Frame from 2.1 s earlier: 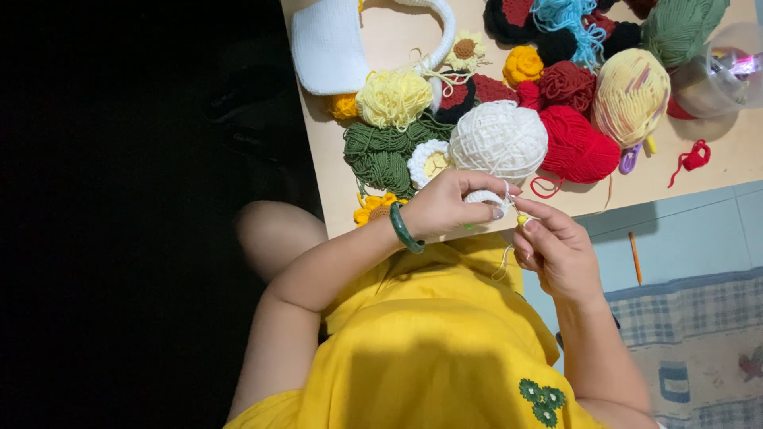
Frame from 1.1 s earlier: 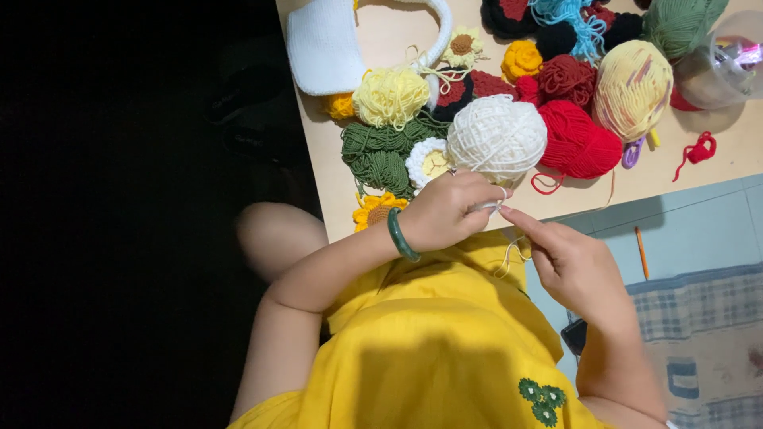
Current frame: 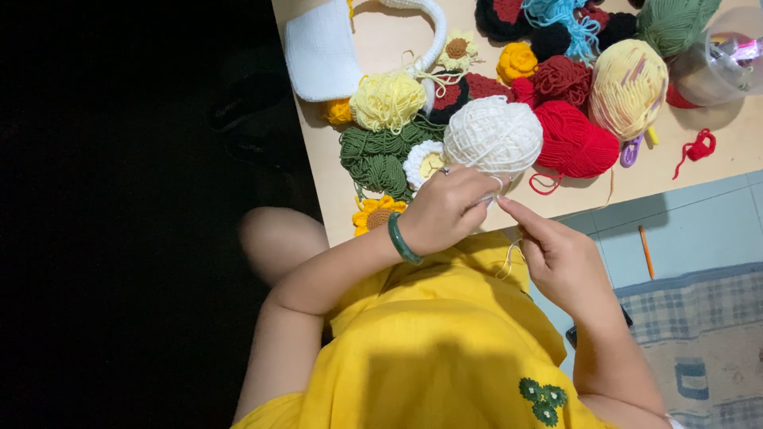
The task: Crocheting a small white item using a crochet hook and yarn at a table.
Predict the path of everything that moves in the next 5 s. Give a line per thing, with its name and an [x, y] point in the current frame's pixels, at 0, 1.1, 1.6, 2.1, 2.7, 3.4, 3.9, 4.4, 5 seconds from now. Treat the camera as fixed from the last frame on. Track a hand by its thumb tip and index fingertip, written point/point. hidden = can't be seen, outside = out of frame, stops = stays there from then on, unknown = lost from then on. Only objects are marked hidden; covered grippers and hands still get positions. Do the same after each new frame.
yellow-handled crochet hook: [515, 219] hidden [519, 218] [533, 211] [525, 214] [530, 218] [532, 228] [524, 218] [514, 205]
small white crochet piece: [488, 199] [479, 191] [484, 197] [506, 197] [481, 190] [495, 205] [489, 217] [495, 213] [495, 193]
white yarn ball: [492, 137] [492, 137] [492, 137] [502, 156] [498, 161] stops
left hand: [489, 198]/[503, 186] [484, 190]/[495, 175] [492, 202]/[508, 182] [524, 200]/[533, 168] [491, 201]/[508, 169] [505, 211]/[516, 187] [495, 209]/[514, 197] [491, 207]/[512, 195] [501, 188]/[505, 170]
right hand: [532, 233]/[506, 201] [530, 223]/[502, 191] [526, 221]/[510, 191] [541, 215]/[541, 174] [533, 219]/[520, 200] [539, 224]/[524, 195] [541, 239]/[516, 214] [546, 242]/[515, 210] [520, 207]/[520, 178]

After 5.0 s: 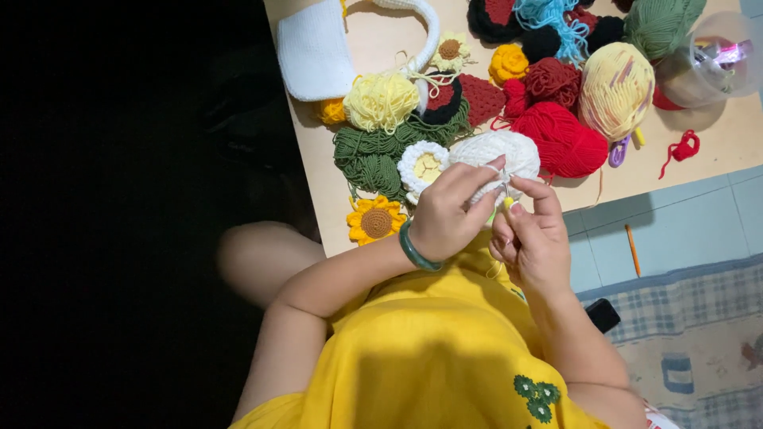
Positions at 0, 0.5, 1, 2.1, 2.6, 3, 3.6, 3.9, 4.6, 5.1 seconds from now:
yellow-handled crochet hook: [509, 205] [512, 211] [515, 217] [513, 215] [524, 232] [518, 219] hidden hidden hidden [514, 216]
small white crochet piece: [491, 193] [479, 197] [483, 205] [472, 192] [476, 201] [481, 204] [480, 215] [490, 204] [476, 200] [481, 204]
left hand: [496, 187]/[500, 170] [481, 193]/[494, 178] [486, 203]/[503, 188] [485, 198]/[497, 166] [488, 209]/[503, 185] [494, 209]/[506, 186] [481, 212]/[505, 199] [490, 200]/[504, 191] [482, 200]/[493, 180] [484, 202]/[502, 187]
right hand: [515, 207]/[515, 178] [525, 227]/[503, 197] [524, 225]/[508, 193] [520, 219]/[510, 202] [531, 237]/[516, 215] [527, 226]/[512, 198] [544, 249]/[507, 218] [532, 229]/[506, 199] [525, 228]/[501, 200] [521, 223]/[503, 191]

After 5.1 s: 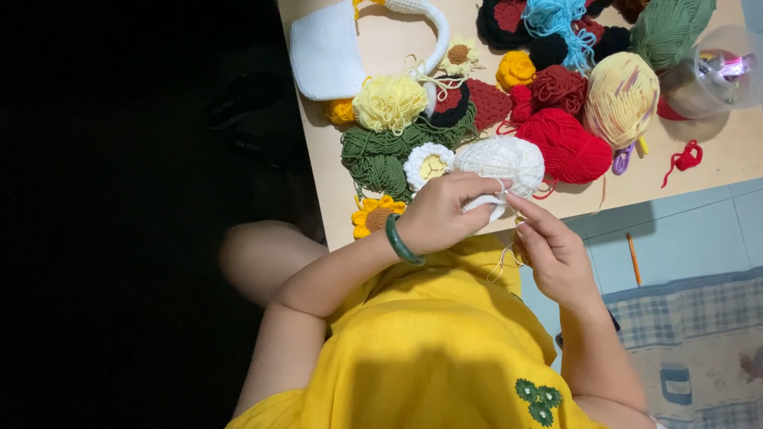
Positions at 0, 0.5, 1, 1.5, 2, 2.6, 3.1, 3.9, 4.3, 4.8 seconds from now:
yellow-handled crochet hook: [519, 219] [514, 216] [522, 229] [525, 234] [526, 230] hidden hidden [512, 213] [515, 217] [519, 224]
small white crochet piece: [486, 206] [486, 201] [477, 203] [484, 208] [495, 224] [488, 225] [492, 217] [498, 204] [484, 203] [486, 206]
left hand: [489, 205]/[508, 190] [504, 206]/[510, 168] [492, 215]/[512, 186] [498, 221]/[515, 195] [498, 220]/[513, 198] [490, 217]/[511, 210] [500, 207]/[514, 205] [502, 199]/[510, 185] [493, 197]/[501, 168] [495, 202]/[510, 180]
right hand: [525, 227]/[508, 194] [520, 221]/[519, 192] [536, 237]/[517, 219] [533, 241]/[517, 212] [533, 238]/[517, 210] [544, 253]/[513, 226] [537, 237]/[514, 207] [518, 216]/[516, 191] [524, 226]/[509, 199] [528, 232]/[511, 200]

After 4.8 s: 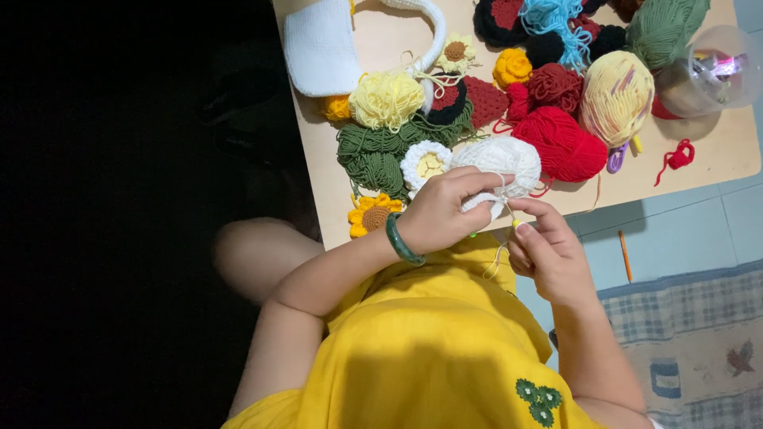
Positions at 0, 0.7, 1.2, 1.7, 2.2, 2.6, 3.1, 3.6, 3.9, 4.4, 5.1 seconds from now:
yellow-handled crochet hook: [516, 222] [508, 221] [510, 218] [517, 236] [517, 231] [516, 234] [523, 227] [527, 236] [527, 241] hidden hidden
small white crochet piece: [484, 204] [481, 204] [477, 200] [474, 205] [478, 202] [474, 202] [490, 213] [492, 224] [485, 223] [500, 205] [483, 203]
left hand: [494, 200]/[508, 178] [493, 207]/[508, 184] [490, 206]/[498, 166] [479, 210]/[505, 189] [486, 205]/[508, 179] [481, 210]/[506, 190] [499, 218]/[511, 198] [500, 220]/[515, 207] [488, 222]/[511, 213] [497, 203]/[511, 191] [490, 204]/[503, 188]
right hand: [525, 230]/[509, 198] [514, 226]/[505, 198] [516, 222]/[510, 205] [526, 243]/[515, 226] [528, 239]/[517, 220] [528, 245]/[516, 228] [530, 234]/[518, 206] [536, 243]/[519, 217] [542, 254]/[512, 229] [524, 225]/[509, 200] [533, 234]/[509, 208]

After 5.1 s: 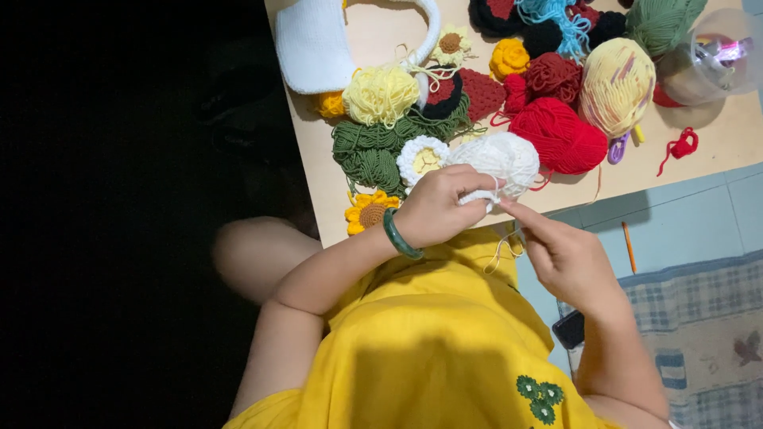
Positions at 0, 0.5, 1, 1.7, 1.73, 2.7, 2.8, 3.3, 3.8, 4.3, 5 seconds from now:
yellow-handled crochet hook: hidden [522, 219] [514, 212] [518, 233] [520, 234] [529, 232] [531, 236] [530, 235] [521, 224] [512, 213] [513, 223]
small white crochet piece: [480, 199] [490, 197] [486, 198] [470, 199] [470, 199] [488, 224] [487, 223] [489, 218] [487, 208] [486, 200] [480, 202]
left hand: [487, 199]/[500, 183] [493, 203]/[504, 180] [500, 207]/[504, 173] [484, 211]/[503, 191] [485, 213]/[504, 193] [492, 217]/[515, 199] [486, 218]/[514, 204] [490, 211]/[519, 191] [511, 200]/[533, 195] [489, 198]/[489, 149] [485, 201]/[505, 166]
right hand: [531, 230]/[506, 203] [531, 225]/[517, 196] [520, 219]/[520, 189] [533, 238]/[517, 224] [534, 239]/[518, 225] [536, 238]/[516, 216] [537, 242]/[517, 222] [546, 247]/[516, 220] [534, 228]/[514, 202] [516, 215]/[512, 194] [522, 229]/[505, 196]

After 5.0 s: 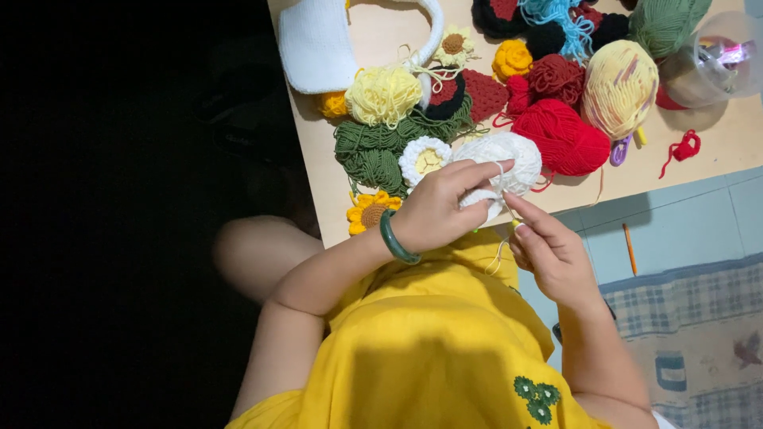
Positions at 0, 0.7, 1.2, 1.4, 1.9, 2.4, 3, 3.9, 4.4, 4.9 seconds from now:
yellow-handled crochet hook: [516, 223] [518, 218] [523, 235] [533, 245] [528, 226] [534, 242] hidden hidden [515, 219] [518, 215]
small white crochet piece: [483, 201] [480, 201] [477, 204] [480, 207] [491, 213] [490, 223] [487, 213] [483, 198] [489, 202] [481, 197]
left hand: [488, 200]/[509, 166] [495, 206]/[501, 162] [489, 213]/[510, 180] [495, 218]/[516, 188] [506, 218]/[520, 186] [490, 216]/[513, 209] [493, 196]/[509, 189] [488, 198]/[504, 180] [500, 200]/[510, 186] [498, 205]/[507, 169]
right hand: [525, 228]/[508, 195] [526, 221]/[520, 208] [537, 241]/[521, 227] [541, 248]/[525, 231] [536, 233]/[522, 205] [555, 258]/[519, 229] [526, 224]/[508, 195] [537, 234]/[509, 203] [523, 224]/[507, 193] [524, 222]/[520, 197]

